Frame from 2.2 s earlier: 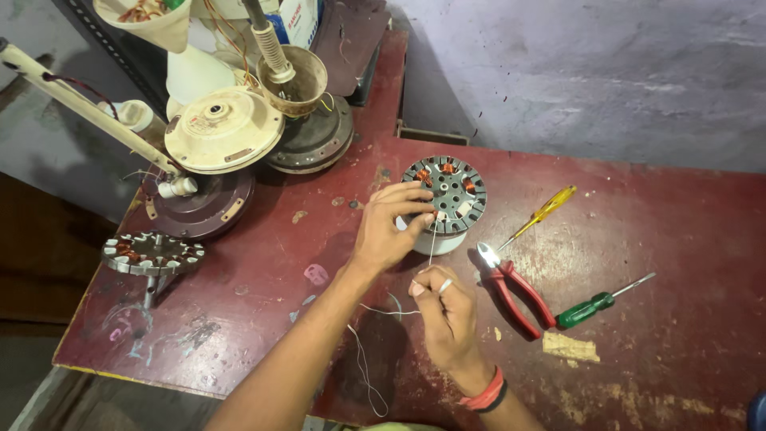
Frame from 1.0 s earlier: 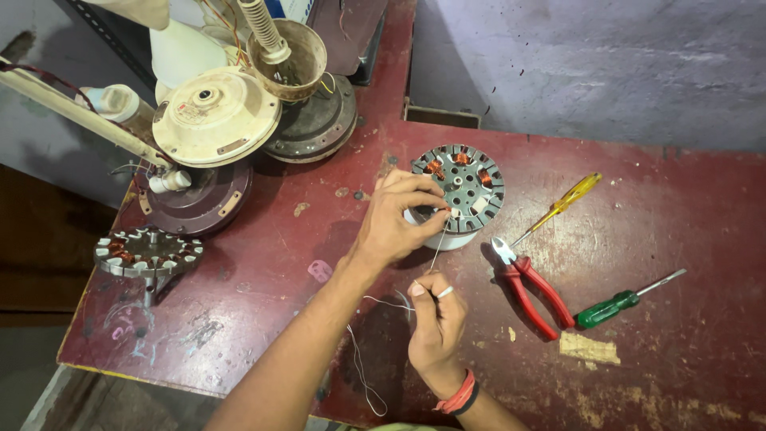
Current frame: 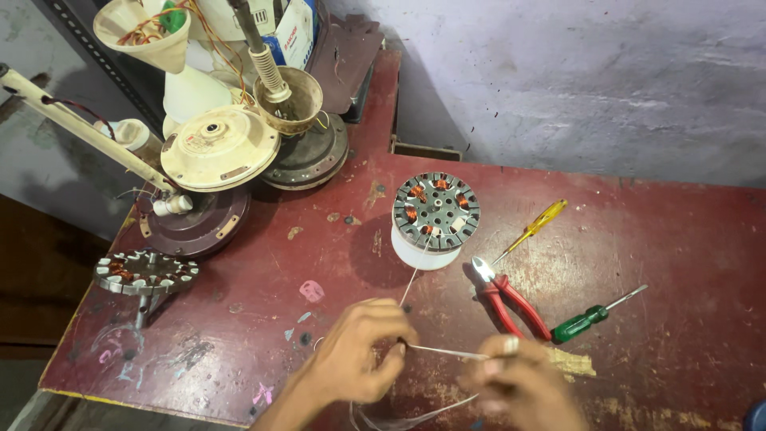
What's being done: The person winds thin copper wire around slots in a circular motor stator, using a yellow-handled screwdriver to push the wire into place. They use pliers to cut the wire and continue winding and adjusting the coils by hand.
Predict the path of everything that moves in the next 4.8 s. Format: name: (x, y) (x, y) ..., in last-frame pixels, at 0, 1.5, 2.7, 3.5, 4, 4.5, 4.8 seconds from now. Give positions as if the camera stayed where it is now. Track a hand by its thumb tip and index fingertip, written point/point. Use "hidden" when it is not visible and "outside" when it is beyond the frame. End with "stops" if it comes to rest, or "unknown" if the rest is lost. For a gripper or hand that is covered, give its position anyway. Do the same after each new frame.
thin white wire: (437, 351) (399, 321) (295, 321) (280, 289) (287, 237) (286, 251) (287, 249)
left hand: (394, 355)/(405, 344) (348, 330)/(354, 335) (455, 250)/(464, 260) (427, 258)/(439, 270) (431, 299)/(434, 319) (408, 232)/(408, 244) (412, 236)/(409, 249)
right hand: (488, 366)/(489, 375) (560, 298)/(553, 291) (469, 271)/(470, 254) (446, 265)/(440, 256) (419, 267)/(420, 243) (436, 254)/(440, 244) (439, 257)/(440, 244)

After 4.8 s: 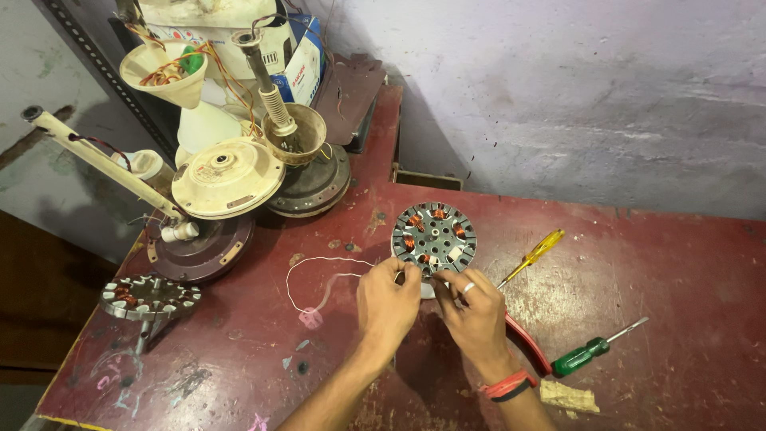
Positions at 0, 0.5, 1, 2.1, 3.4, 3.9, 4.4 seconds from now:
thin white wire: (288, 275) (280, 271) (282, 269) (304, 247) (408, 347) (387, 321) (366, 363)
left hand: (412, 264)/(410, 276) (416, 259)/(413, 268) (421, 265)/(425, 269) (415, 297)/(430, 286) (390, 401)/(392, 387) (376, 388)/(377, 381) (291, 371)/(290, 370)
right hand: (439, 285)/(439, 273) (453, 272)/(449, 255) (447, 260)/(444, 247) (455, 247)/(456, 247) (414, 327)/(404, 326) (400, 345)/(386, 349) (456, 328)/(430, 324)

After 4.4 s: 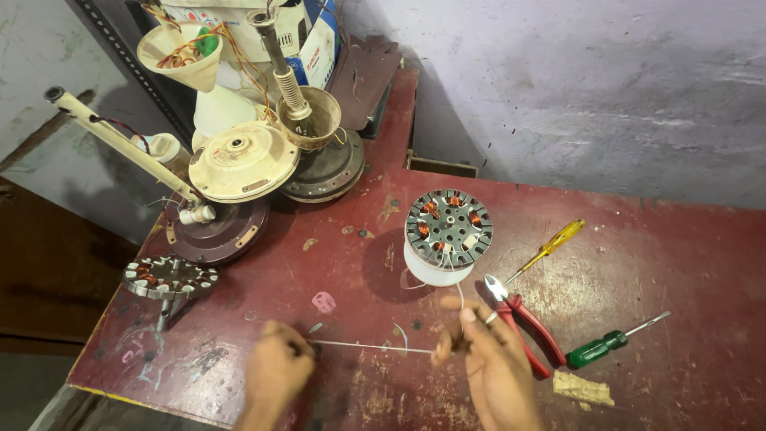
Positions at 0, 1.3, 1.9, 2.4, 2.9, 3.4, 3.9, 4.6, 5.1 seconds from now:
thin white wire: (377, 347) (415, 358) (404, 365) (402, 355) (389, 352) (391, 351) (372, 343) (373, 344) (432, 385)
left hand: (303, 353)/(303, 352) (386, 395)/(397, 402) (428, 254)/(433, 230) (438, 256)/(435, 243) (439, 259)/(437, 247) (438, 252)/(438, 241) (442, 253)/(439, 241) (441, 252)/(439, 240) (406, 377)/(415, 369)
right hand: (468, 316)/(442, 311) (442, 293)/(427, 286) (414, 327)/(406, 329) (421, 324)/(411, 333) (414, 329)/(402, 335) (414, 330)/(405, 335) (396, 324)/(393, 335) (391, 332)/(392, 339) (450, 411)/(452, 411)

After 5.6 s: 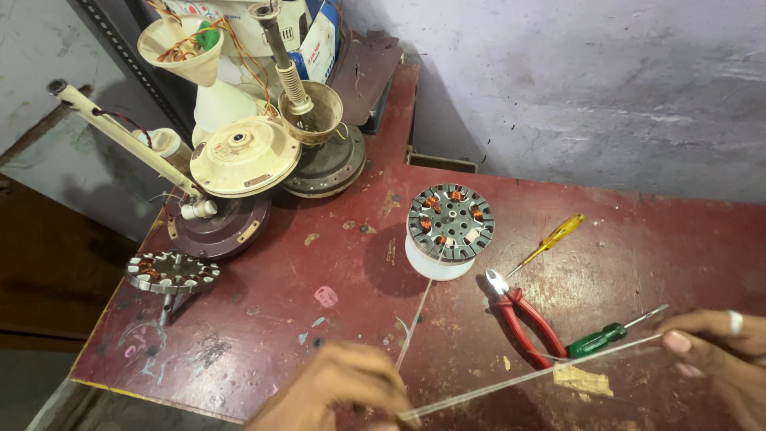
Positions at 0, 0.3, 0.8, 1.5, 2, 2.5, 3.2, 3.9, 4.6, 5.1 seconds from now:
thin white wire: (479, 393) (464, 346) (456, 302) (362, 276) (348, 290) (346, 283) (335, 281) (332, 269) stops
left hand: outside/(409, 416) (435, 337)/(425, 275) (406, 302)/(416, 315) (480, 331)/(484, 338) (456, 326)/(450, 295) (458, 288)/(462, 295) (462, 296)/(466, 315) (453, 300)/(453, 316) (418, 281)/(424, 298) (423, 256)/(424, 267)
right hand: (665, 334)/(661, 332) (582, 326)/(575, 309) (575, 316)/(566, 304) (477, 335)/(468, 321) (474, 335)/(476, 325) (486, 303)/(491, 281) (473, 293)/(469, 291) (481, 293)/(478, 283) (487, 306)/(484, 302) (441, 333)/(443, 326)

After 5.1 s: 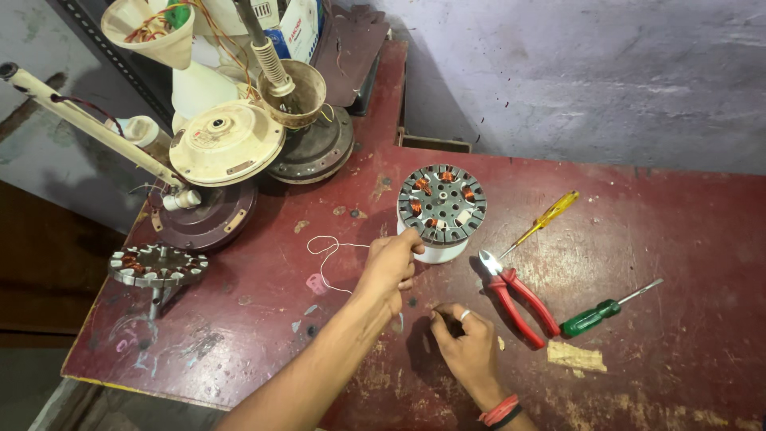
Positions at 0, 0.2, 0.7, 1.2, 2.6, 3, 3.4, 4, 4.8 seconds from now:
thin white wire: (326, 253) (326, 252) (326, 252) (327, 252) (402, 260) (406, 327) (317, 282) (372, 331) (397, 330)
left hand: (416, 239)/(418, 250) (424, 239)/(426, 248) (427, 233)/(435, 252) (429, 233)/(436, 250) (405, 271)/(399, 266) (389, 402)/(391, 394) (237, 329)/(230, 332) (313, 415)/(315, 413) (331, 351)/(332, 362)
right hand: (437, 315)/(439, 308) (436, 315)/(437, 310) (445, 304)/(446, 299) (443, 213)/(442, 204) (451, 278)/(453, 277) (433, 292)/(407, 294) (398, 314)/(397, 307) (389, 302)/(399, 288) (374, 400)/(363, 405)

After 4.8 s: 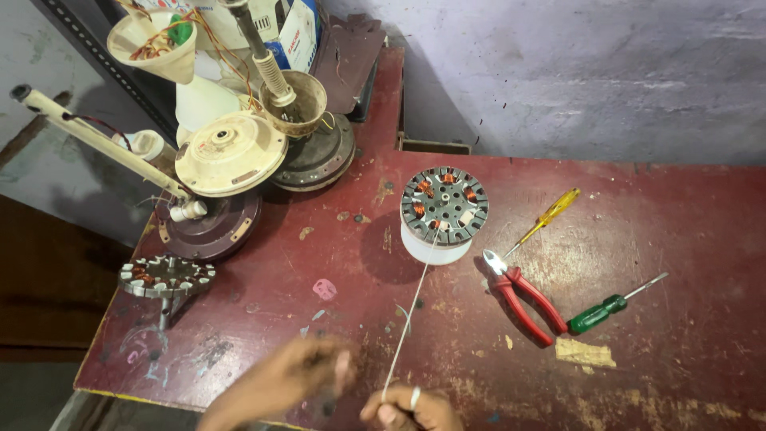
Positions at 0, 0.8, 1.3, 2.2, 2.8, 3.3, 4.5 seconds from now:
thin white wire: (405, 333) (446, 304) (411, 321) (406, 337) (400, 329) (446, 344) (386, 286)
yellow-handled screwdriver: (545, 219) (545, 219) (545, 219) (545, 219) (545, 219) (545, 219) (535, 148)
round motor stator with copper coils: (444, 206) (444, 206) (445, 206) (447, 209) (447, 208) (448, 208) (470, 239)
left hand: (339, 356)/(341, 367) (428, 339)/(429, 339) (425, 229)/(426, 211) (438, 235)/(437, 222) (439, 233)/(438, 220) (384, 195)/(389, 190) (420, 197)/(447, 187)
right hand: (384, 403)/(374, 409) (447, 271)/(428, 271) (423, 292)/(414, 293) (418, 282)/(408, 298) (418, 289)/(410, 299) (484, 316)/(487, 296) (504, 174)/(501, 164)

